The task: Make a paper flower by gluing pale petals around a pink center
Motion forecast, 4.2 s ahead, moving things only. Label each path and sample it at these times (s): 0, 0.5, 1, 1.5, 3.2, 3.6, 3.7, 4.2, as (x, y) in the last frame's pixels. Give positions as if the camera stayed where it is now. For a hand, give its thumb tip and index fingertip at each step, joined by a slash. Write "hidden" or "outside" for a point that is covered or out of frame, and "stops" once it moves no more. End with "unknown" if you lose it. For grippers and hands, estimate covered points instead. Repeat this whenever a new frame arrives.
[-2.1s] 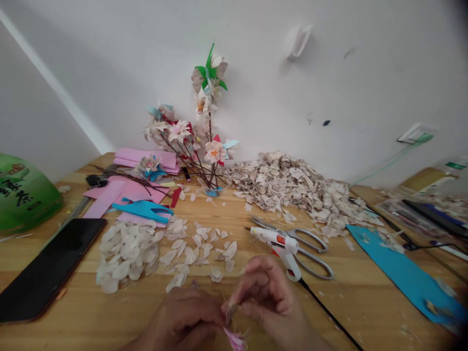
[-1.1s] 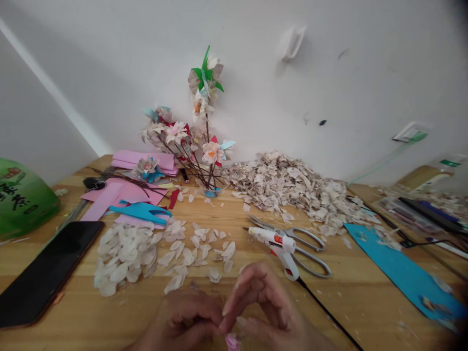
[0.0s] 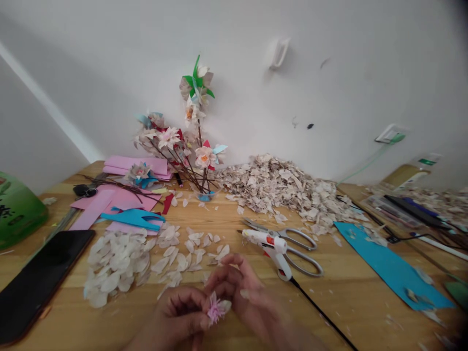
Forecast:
pink-centered paper flower: (214, 310) (176, 252) (164, 241) (162, 240) (172, 254) (169, 248) (168, 247) (174, 255)
left hand: (211, 316)/(207, 317) (184, 265)/(179, 255) (177, 253)/(168, 252) (174, 253)/(169, 254) (181, 260)/(168, 265) (176, 253)/(168, 258) (175, 252)/(166, 259) (178, 259)/(168, 266)
right hand: (245, 295)/(226, 266) (232, 263)/(233, 258) (222, 273)/(227, 288) (211, 256)/(207, 257) (227, 265)/(216, 255) (222, 252)/(212, 235) (218, 245)/(209, 229) (215, 248)/(210, 228)

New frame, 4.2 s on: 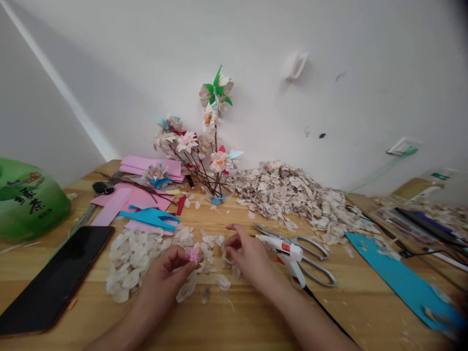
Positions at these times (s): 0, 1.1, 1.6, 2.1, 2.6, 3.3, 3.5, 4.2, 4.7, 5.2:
pink-centered paper flower: (194, 255) (208, 276) (203, 276) (198, 267) (200, 268) (199, 267) (199, 267) (198, 268) (203, 275) (213, 291)
white hot glue gun: (284, 252) (284, 252) (284, 252) (282, 248) (277, 263) (266, 292) (266, 291) (266, 288) (275, 244) (278, 247)
pale petal: (225, 255) (221, 283) (217, 279) (216, 269) (217, 270) (216, 268) (216, 268) (217, 269) (219, 278) (218, 279)
left hand: (198, 259)/(188, 266) (216, 280)/(210, 286) (215, 280)/(208, 284) (212, 271)/(208, 271) (211, 270)/(207, 273) (214, 270)/(208, 272) (213, 270)/(208, 271) (212, 272)/(206, 274) (216, 279)/(210, 281) (225, 298)/(211, 301)
right hand: (230, 251)/(224, 231) (222, 274)/(226, 254) (261, 257)/(264, 247) (282, 259)/(284, 238) unknown

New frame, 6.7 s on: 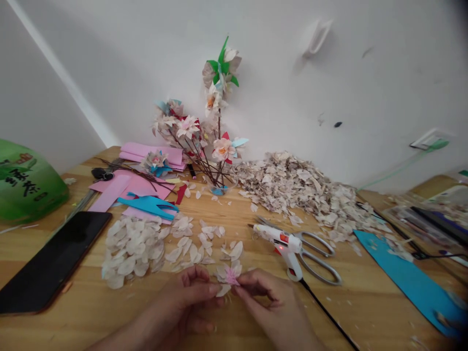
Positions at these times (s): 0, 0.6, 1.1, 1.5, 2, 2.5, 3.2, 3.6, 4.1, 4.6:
pink-centered paper flower: (230, 278) (226, 280) (225, 279) (225, 282) (224, 287) (226, 289) (223, 283) (220, 301) (220, 299) (213, 291)
left hand: (224, 284)/(208, 279) (221, 283)/(209, 278) (221, 284)/(214, 278) (221, 285)/(216, 277) (223, 288)/(216, 279) (214, 280)/(218, 277) (229, 299)/(207, 261) (225, 300)/(200, 269) (233, 315)/(206, 262) (222, 302)/(195, 273)
right hand: (237, 287)/(232, 288) (244, 288)/(232, 290) (243, 287)/(231, 287) (245, 290)/(231, 290) (245, 291)/(227, 291) (248, 294)/(228, 296) (221, 304)/(226, 300) (225, 306)/(218, 304) (223, 307)/(217, 307) (215, 306)/(214, 308)

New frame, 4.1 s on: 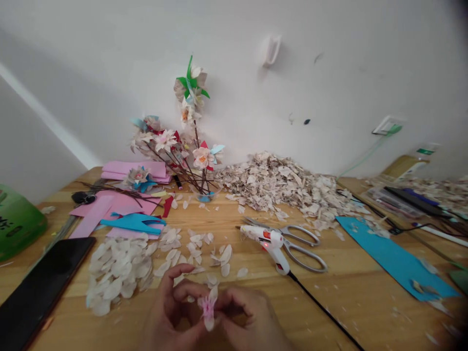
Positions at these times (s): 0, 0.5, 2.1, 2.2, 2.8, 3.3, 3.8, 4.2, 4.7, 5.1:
pink-centered paper flower: (208, 307) (201, 300) (175, 285) (173, 281) (171, 241) (162, 254) (169, 254) (186, 256) (188, 259) (177, 256)
rounded pale petal: (211, 280) (211, 280) (211, 280) (211, 280) (211, 280) (211, 280) (218, 280) (223, 281) (228, 300) (228, 300)
left hand: (220, 320)/(192, 272) (211, 309)/(183, 285) (193, 280)/(194, 282) (190, 276)/(191, 277) (192, 239)/(190, 240) (181, 248)/(178, 247) (178, 250)/(182, 248) (196, 255)/(199, 254) (202, 255)/(203, 259) (197, 250)/(193, 251)
right hand: (213, 315)/(206, 316) (204, 315)/(203, 317) (234, 254)/(225, 246) (233, 252)/(226, 243) (242, 276)/(235, 229) (231, 287)/(220, 243) (221, 282)/(221, 242) (227, 281)/(228, 250) (321, 335)/(283, 306) (233, 302)/(214, 279)

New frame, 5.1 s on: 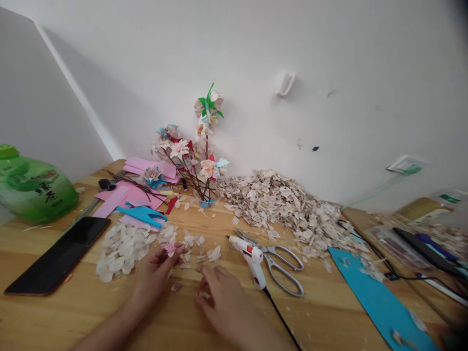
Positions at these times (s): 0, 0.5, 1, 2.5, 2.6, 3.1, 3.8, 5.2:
pink-centered paper flower: (170, 249) (162, 242) (164, 245) (180, 260) (180, 260) (181, 256) (187, 268) (185, 284)
pale petal: hidden hidden hidden hidden hidden (206, 267) (203, 272) (205, 295)
left hand: (186, 248)/(184, 248) (177, 242)/(176, 243) (180, 244)/(178, 244) (188, 260)/(189, 264) (187, 260)/(189, 264) (194, 258)/(193, 260) (203, 272)/(199, 279) (205, 294)/(193, 293)
right hand: (208, 298)/(197, 275) outside/(238, 330) outside (222, 262)/(208, 253) (221, 262)/(208, 256) (210, 264)/(215, 248) (210, 273)/(211, 251) (211, 301)/(214, 276)

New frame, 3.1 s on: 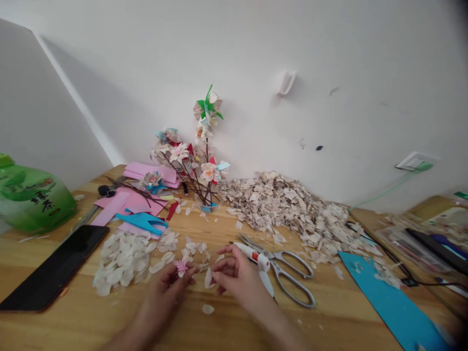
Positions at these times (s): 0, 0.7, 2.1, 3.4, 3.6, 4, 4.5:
pink-centered paper flower: (181, 266) (188, 279) (186, 298) (173, 272) (174, 273) (178, 281) (176, 282)
white hot glue gun: (255, 258) (255, 258) (255, 258) (255, 258) (253, 260) (248, 286) (243, 291)
pale petal: (208, 278) (206, 284) (208, 310) (200, 269) stops
left hand: (196, 269)/(195, 270) (206, 284)/(202, 291) (208, 309)/(195, 308) (196, 267)/(191, 274) (196, 267)/(191, 274) (202, 270)/(195, 280) (199, 268)/(195, 278)
right hand: (213, 275)/(217, 257) (213, 285)/(214, 261) (215, 316)/(217, 288) (266, 269)/(272, 245) (249, 277)/(254, 251) (238, 294)/(232, 282) (231, 300)/(226, 288)

